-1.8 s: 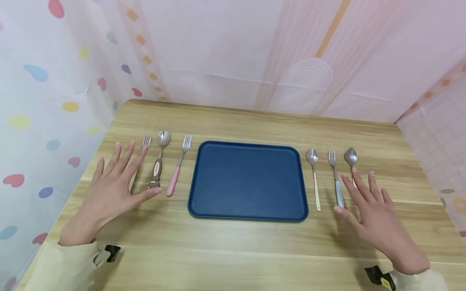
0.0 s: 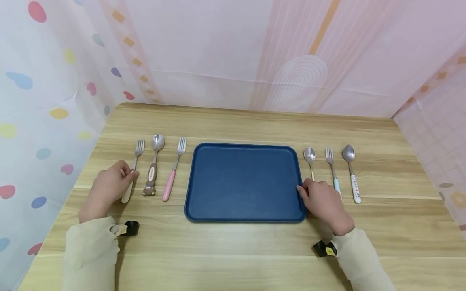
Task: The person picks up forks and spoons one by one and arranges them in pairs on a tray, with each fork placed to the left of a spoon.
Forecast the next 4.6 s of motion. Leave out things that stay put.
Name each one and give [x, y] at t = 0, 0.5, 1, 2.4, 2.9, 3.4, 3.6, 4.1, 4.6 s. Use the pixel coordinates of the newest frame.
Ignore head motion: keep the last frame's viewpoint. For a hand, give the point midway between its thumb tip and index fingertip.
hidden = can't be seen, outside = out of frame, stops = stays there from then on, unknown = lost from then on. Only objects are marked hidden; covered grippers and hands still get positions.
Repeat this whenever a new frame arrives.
cream-handled fork: [134, 171] [136, 172] [138, 175] [178, 172] [200, 174] [205, 177] stops
left hand: [124, 173] [127, 176] [128, 179] [168, 175] [189, 177] [194, 182] stops

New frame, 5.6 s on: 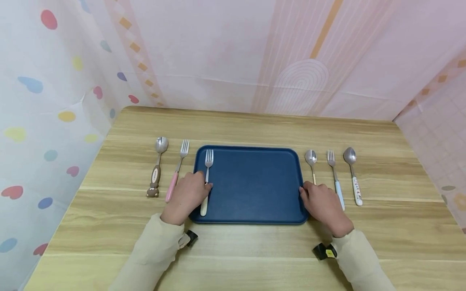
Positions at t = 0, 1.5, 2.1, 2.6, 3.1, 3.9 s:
spoon with brown bear handle: [157, 167] [158, 167] [160, 166] [159, 168] [164, 164] [208, 174]
left hand: [197, 185] [148, 172] [151, 172] [149, 174] [158, 170] [199, 176]

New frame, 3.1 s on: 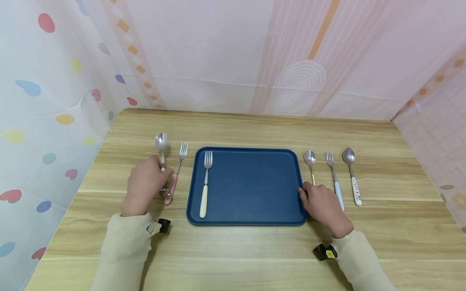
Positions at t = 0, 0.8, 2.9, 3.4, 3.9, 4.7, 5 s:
spoon with brown bear handle: [162, 166] [207, 175] [217, 182] stops
left hand: [156, 172] [198, 178] [209, 188] [206, 179] [171, 168] [165, 181] [167, 181]

